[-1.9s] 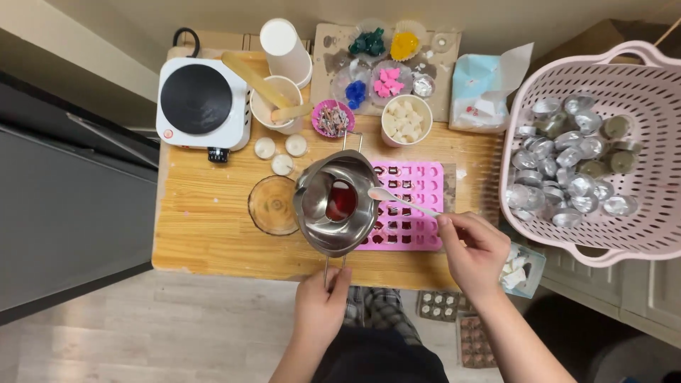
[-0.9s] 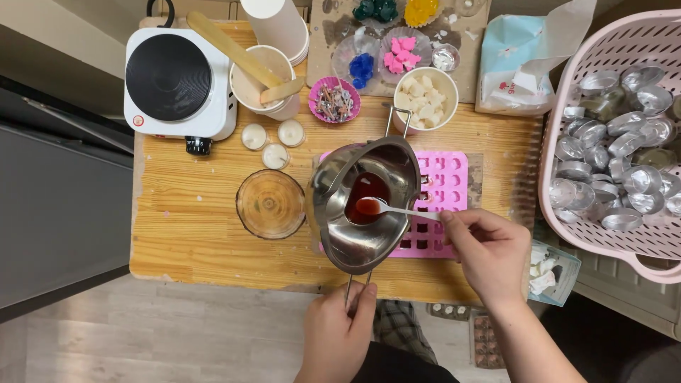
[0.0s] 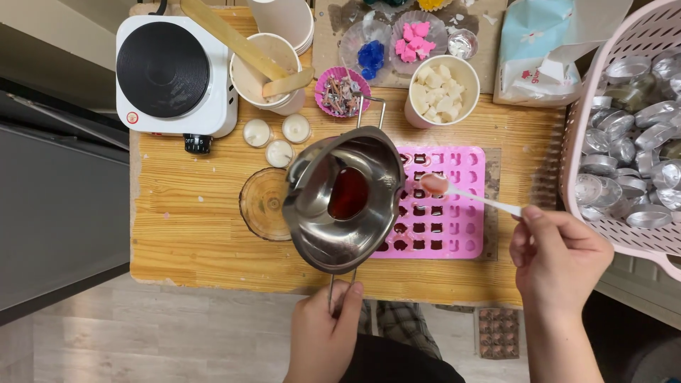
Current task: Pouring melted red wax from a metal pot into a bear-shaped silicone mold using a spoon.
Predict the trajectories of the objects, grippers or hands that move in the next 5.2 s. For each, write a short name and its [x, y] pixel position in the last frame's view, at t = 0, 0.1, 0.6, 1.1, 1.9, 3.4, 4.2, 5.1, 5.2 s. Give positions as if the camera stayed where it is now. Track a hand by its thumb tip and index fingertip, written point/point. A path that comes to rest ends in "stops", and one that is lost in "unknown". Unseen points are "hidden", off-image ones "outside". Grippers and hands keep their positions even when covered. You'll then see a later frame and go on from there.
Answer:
stainless steel melting pot: [344, 199] [339, 200] [339, 203] [343, 202] [345, 201] [346, 201] [356, 202] [391, 212] [392, 212]
white plastic spoon: [472, 197] [476, 191] [485, 177] [485, 178] [477, 174] [449, 179] [454, 210] [435, 220] [439, 222]
left hand: [358, 287]/[355, 304] [353, 285]/[351, 305] [351, 289]/[348, 309] [352, 287]/[348, 308] [354, 287]/[351, 308] [355, 287]/[352, 308] [364, 287]/[361, 306] [393, 296]/[384, 314] [393, 296]/[383, 314]
right hand: [533, 210]/[526, 219] [534, 205]/[527, 215] [533, 195]/[525, 208] [531, 195]/[522, 215] [518, 200]/[514, 208] [475, 207]/[480, 203] [508, 232]/[509, 239] [489, 230]/[486, 238] [496, 232]/[492, 237]

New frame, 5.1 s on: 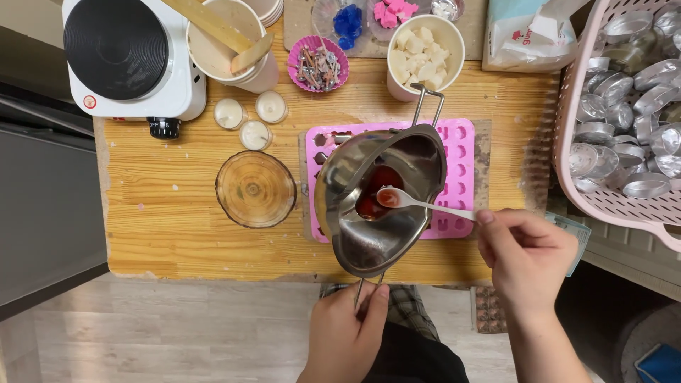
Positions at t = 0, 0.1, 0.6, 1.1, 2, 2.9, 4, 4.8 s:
stainless steel melting pot: [380, 199] [381, 199] [369, 192] [356, 190] [357, 188] [362, 187] [394, 199] [364, 190]
white plastic spoon: [428, 205] [432, 207] [493, 232] [490, 241] [494, 248] [483, 263] [443, 218] [487, 243]
left hand: [384, 288]/[376, 307] [385, 288]/[375, 307] [379, 280]/[373, 300] [372, 281]/[369, 299] [371, 278]/[369, 299] [375, 276]/[372, 297] [394, 288]/[382, 310] [374, 278]/[369, 298]
right hand: [485, 214]/[482, 222] [493, 215]/[488, 221] [559, 249]/[551, 258] [545, 258]/[541, 266] [538, 265]/[547, 273] [501, 291]/[520, 291] [485, 236]/[496, 244] [544, 263]/[540, 278]

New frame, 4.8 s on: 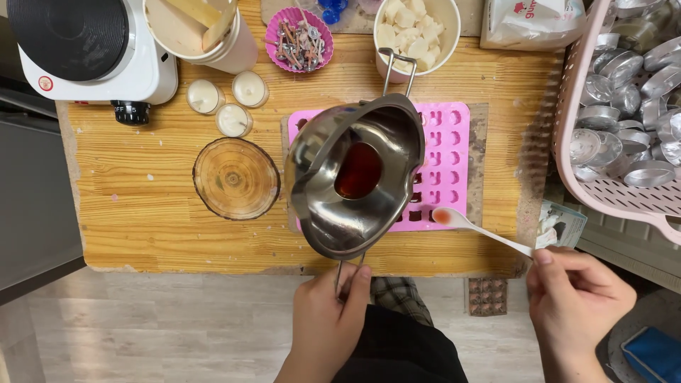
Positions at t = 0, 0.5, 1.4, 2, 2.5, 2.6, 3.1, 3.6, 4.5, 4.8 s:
stainless steel melting pot: [355, 177] [353, 176] [351, 174] [346, 175] [346, 176] [347, 176] [366, 181] [397, 191] [370, 181] [353, 176]
white plastic spoon: [484, 231] [484, 234] [484, 243] [472, 221] [466, 229] [466, 229] [474, 218] [442, 206] [483, 216] [487, 220]
left hand: [366, 269]/[361, 289] [366, 268]/[362, 288] [364, 267]/[362, 287] [360, 267]/[357, 291] [361, 268]/[356, 292] [361, 268]/[355, 293] [375, 273]/[368, 292] [394, 282]/[381, 304] [377, 271]/[373, 286] [366, 267]/[362, 289]
right hand: [542, 252]/[538, 267] [530, 256]/[532, 266] [522, 265]/[535, 273] [520, 243]/[525, 249] [494, 251]/[504, 253] [493, 253]/[505, 251] [533, 249]/[531, 254] [494, 227]/[496, 241] [549, 237]/[540, 250] [547, 240]/[539, 252]

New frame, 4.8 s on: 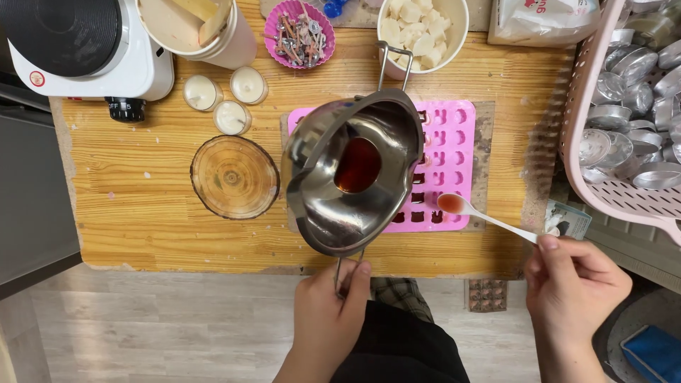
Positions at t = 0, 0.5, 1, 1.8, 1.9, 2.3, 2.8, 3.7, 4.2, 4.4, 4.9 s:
stainless steel melting pot: [353, 172] [340, 169] [342, 170] [351, 172] [354, 173] [370, 176] [369, 176] [358, 172] stops
white plastic spoon: [488, 218] [487, 216] [487, 224] [499, 227] [493, 220] [430, 198] [438, 195] [484, 225] [479, 230] [478, 235] [493, 227]
right hand: [548, 239]/[540, 251] [543, 237]/[539, 253] [530, 246]/[538, 254] [540, 260]/[550, 269] [538, 252]/[548, 251] [472, 219]/[484, 224] [504, 206]/[500, 218] [523, 249]/[531, 256] [509, 260]/[521, 262] [501, 264]/[516, 264] [527, 261]/[538, 263]

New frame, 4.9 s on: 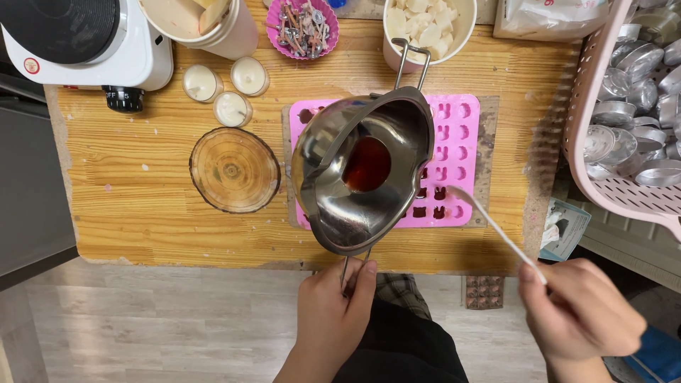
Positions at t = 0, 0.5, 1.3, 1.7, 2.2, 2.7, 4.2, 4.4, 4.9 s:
stainless steel melting pot: [364, 170] [383, 176] [377, 174] [361, 169] [358, 169] [359, 169] [374, 172] [387, 174] [397, 178]
white plastic spoon: [496, 226] [451, 189] [448, 190] [491, 218] [485, 215] [486, 216] [489, 203] [454, 189] [434, 188]
left hand: [373, 264]/[365, 286] [385, 270]/[376, 286] [380, 267]/[371, 286] [371, 264]/[361, 285] [370, 263]/[362, 286] [370, 263]/[362, 284] [378, 266]/[367, 287] [385, 270]/[373, 292] [390, 274]/[378, 293]
right hand: [530, 260]/[541, 263] [502, 218]/[509, 222] [514, 206]/[509, 217] [552, 244]/[546, 254] [539, 240]/[534, 251] [538, 241]/[538, 252] [546, 239]/[543, 241] [507, 214]/[511, 216] [497, 200]/[493, 205]

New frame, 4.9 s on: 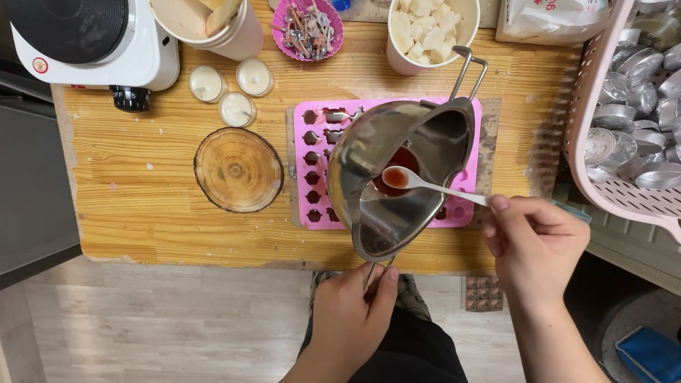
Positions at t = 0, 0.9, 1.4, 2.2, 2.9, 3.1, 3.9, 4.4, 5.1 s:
stainless steel melting pot: [400, 177] [376, 170] [376, 170] [376, 170] [375, 168] [380, 169] [390, 172] [368, 170] [363, 168]
white plastic spoon: [436, 187] [496, 201] [491, 198] [486, 211] [500, 208] [510, 204] [441, 182] [496, 202] [486, 205]
left hand: [393, 272]/[380, 291] [380, 264]/[372, 279] [380, 264]/[372, 281] [380, 263]/[372, 281] [379, 261]/[370, 280] [382, 262]/[371, 283] [387, 266]/[376, 286] [374, 263]/[366, 280] [372, 260]/[364, 279]
right hand: [500, 200]/[495, 205] [557, 222]/[547, 236] [547, 222]/[540, 237] [519, 241]/[528, 244] [535, 241]/[545, 243] [560, 244]/[558, 242] [493, 204]/[494, 215] [556, 229]/[548, 240] [527, 239]/[533, 237]

